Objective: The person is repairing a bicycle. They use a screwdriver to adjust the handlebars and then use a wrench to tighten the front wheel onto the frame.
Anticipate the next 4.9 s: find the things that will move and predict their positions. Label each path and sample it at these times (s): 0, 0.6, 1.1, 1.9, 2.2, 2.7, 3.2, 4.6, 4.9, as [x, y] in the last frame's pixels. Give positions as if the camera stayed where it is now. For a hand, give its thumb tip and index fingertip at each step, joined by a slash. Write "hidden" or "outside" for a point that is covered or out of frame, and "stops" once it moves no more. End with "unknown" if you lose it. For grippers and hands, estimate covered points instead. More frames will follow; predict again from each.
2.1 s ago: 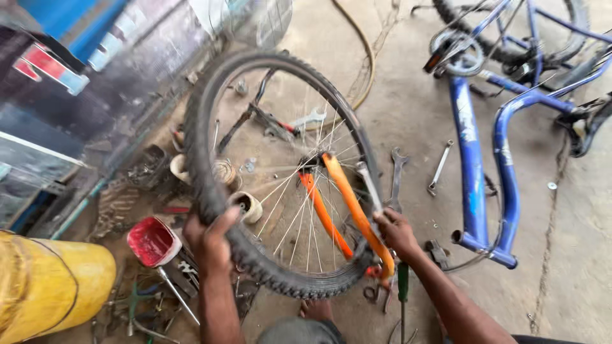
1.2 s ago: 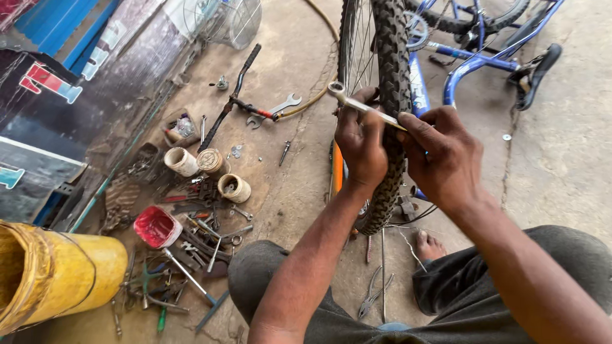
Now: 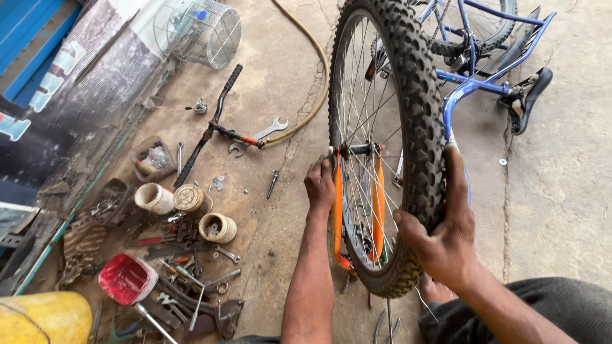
bicycle front wheel with knobby tire: [384, 145] [378, 147] [348, 144] [359, 151] [364, 157] [374, 155] [375, 158] [379, 154] [397, 146]
orange bicycle fork: [358, 210] [358, 209] [385, 199] [367, 209] [353, 231] [342, 219] [356, 219] [368, 217] [379, 214]
silver double-ended ring wrench: [328, 162] [324, 181] [316, 187] [327, 211] [310, 134] [301, 181] [293, 220] stops
left hand: [325, 159]/[328, 152] [332, 194]/[328, 199] [333, 207]/[321, 206] [315, 177]/[317, 189] [305, 141]/[303, 131] [315, 171]/[315, 169] [325, 152]/[325, 165] [329, 161]/[337, 168] [342, 162]/[347, 168]
right hand: [401, 217]/[457, 149] [381, 227]/[435, 163] [362, 258]/[390, 204] [372, 269]/[402, 216] [374, 264]/[410, 206] [387, 255]/[430, 199] [391, 263]/[437, 208] [431, 251]/[483, 211] [421, 334]/[486, 296]

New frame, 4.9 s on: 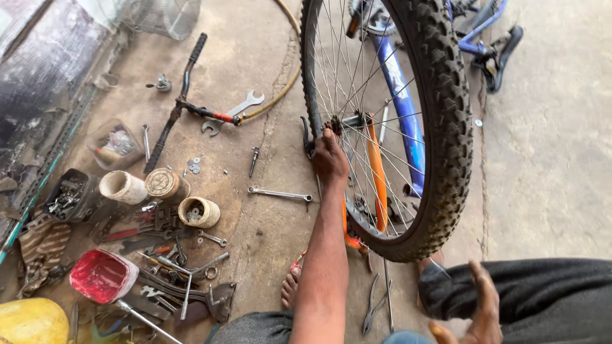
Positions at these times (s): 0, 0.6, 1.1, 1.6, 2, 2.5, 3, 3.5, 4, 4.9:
bicycle front wheel with knobby tire: [382, 117] [349, 130] [311, 138] [312, 169] [323, 151] [340, 145] [344, 145] [395, 136] [378, 118] [359, 134]
orange bicycle fork: [367, 186] [354, 197] [358, 194] [362, 218] [370, 204] [387, 198] [393, 201] [385, 208] [380, 236] [354, 224]
left hand: [329, 135]/[333, 143] [310, 152]/[317, 145] [305, 160]/[316, 153] [306, 166]/[316, 160] [306, 161]/[314, 155] [319, 156]/[326, 151] [327, 152]/[332, 149] [355, 157]/[363, 166] [367, 162]/[368, 164] [318, 203]/[331, 209]
right hand: [417, 292]/[475, 250] [425, 311]/[468, 265] [357, 276]/[383, 223] [386, 168]/[383, 158] [380, 144]/[379, 144] [388, 135]/[380, 131] [387, 128]/[385, 132] [526, 196]/[520, 180] [406, 188]/[446, 142] [323, 97]/[363, 55]

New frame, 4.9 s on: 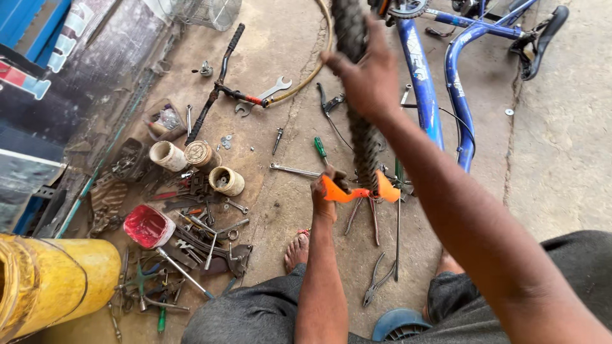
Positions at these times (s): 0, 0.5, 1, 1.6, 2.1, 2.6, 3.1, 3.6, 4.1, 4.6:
bicycle front wheel with knobby tire: [359, 96] [310, 97] [273, 141] [293, 140] [310, 138] [314, 140] [314, 135] [318, 134] stops
orange bicycle fork: [361, 191] [339, 210] [320, 219] [332, 220] [329, 209] [334, 210] [333, 210] [337, 212] stops
gray metal pliers: [377, 281] [377, 281] [377, 281] [377, 281] [377, 281] [377, 281] [384, 263] [396, 248] [388, 220] [417, 215]
left hand: [328, 170]/[341, 176] [280, 147]/[273, 139] [236, 197]/[234, 209] [259, 184]/[231, 206] [360, 174]/[349, 171] [381, 186]/[369, 188] [383, 189]/[372, 183] [388, 191]/[376, 181] [388, 192]/[377, 182] [402, 194]/[372, 178]
right hand: [323, 58]/[365, 16] [294, 96]/[296, 84] [367, 196]/[365, 177] [384, 197]/[381, 195] [424, 175]/[419, 169] [394, 255]/[388, 249] [383, 285]/[375, 281] [400, 263]/[399, 260] [390, 243]/[384, 236] [411, 232]/[411, 221]

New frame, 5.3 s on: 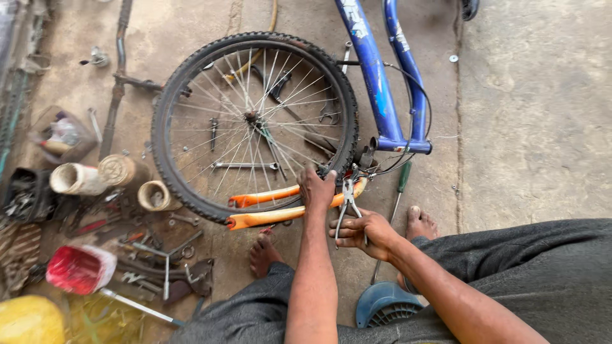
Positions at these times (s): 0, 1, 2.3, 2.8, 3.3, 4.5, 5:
gray metal pliers: [348, 208] [327, 194] [402, 166] [397, 162] [394, 162] [372, 195] [374, 189]
left hand: [336, 173]/[313, 162] [330, 179]/[318, 173] [352, 174]/[339, 182] [352, 170]/[339, 178] [342, 185]/[338, 177] [322, 175]/[313, 178] [263, 183]/[265, 184]
right hand: [349, 220]/[340, 211] [340, 202]/[327, 206] [392, 163]/[388, 167] [386, 162]/[383, 166] [382, 175]/[383, 177] [368, 208]/[369, 190] [365, 196]/[377, 184]

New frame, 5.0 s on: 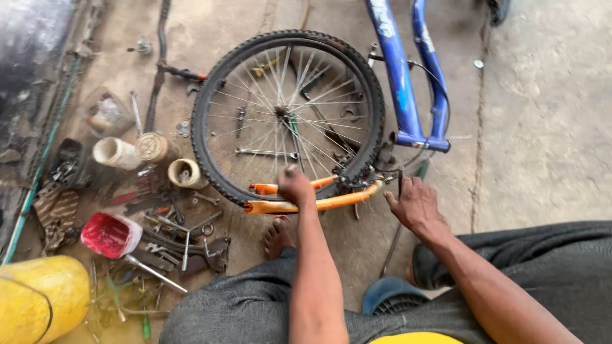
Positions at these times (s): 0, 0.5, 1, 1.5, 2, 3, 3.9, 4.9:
bicycle front wheel with knobby tire: [287, 119] [283, 112] [262, 93] [305, 49] [347, 20] outside stops
orange bicycle fork: [316, 196] [301, 191] [287, 173] [343, 100] [365, 80] [375, 67] [289, 157] [308, 163]
gray metal pliers: [397, 186] [386, 188] [376, 190] [366, 191] stops
left hand: [290, 171]/[292, 173] [270, 214]/[283, 197] [244, 180]/[261, 166] [307, 71]/[301, 92] [355, 123]/[351, 104] [367, 109]/[353, 122] [279, 161]/[287, 169] [316, 176]/[312, 183]
right hand: [388, 195]/[401, 184] [327, 207]/[327, 191] [330, 186]/[322, 176] [382, 155]/[375, 137] [399, 140]/[397, 124] [387, 112]/[388, 98] [340, 164]/[346, 141] [348, 169]/[349, 166]

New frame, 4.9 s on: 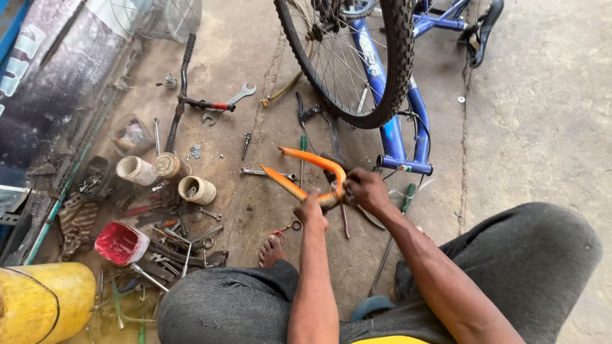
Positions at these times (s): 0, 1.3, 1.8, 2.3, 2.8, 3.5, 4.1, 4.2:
orange bicycle fork: [311, 179] [303, 191] [295, 193] [289, 158] [298, 64] [366, 101] [360, 95] [361, 97]
gray metal pliers: [371, 216] [371, 216] [371, 216] [361, 214] [367, 225] [360, 225] [343, 216] [342, 217]
left hand: [318, 191]/[314, 198] [303, 212]/[300, 217] [288, 195]/[290, 203] [284, 149]/[281, 156] [313, 75]/[303, 86] [342, 148]/[334, 144] [337, 147]/[328, 145] [338, 148]/[330, 145]
right hand: [347, 184]/[348, 182] [371, 209]/[372, 198] [374, 223]/[375, 217] [368, 224]/[369, 211] [365, 226]/[364, 227] [369, 246]/[362, 242] [352, 227]/[342, 226] [349, 228]/[341, 229]

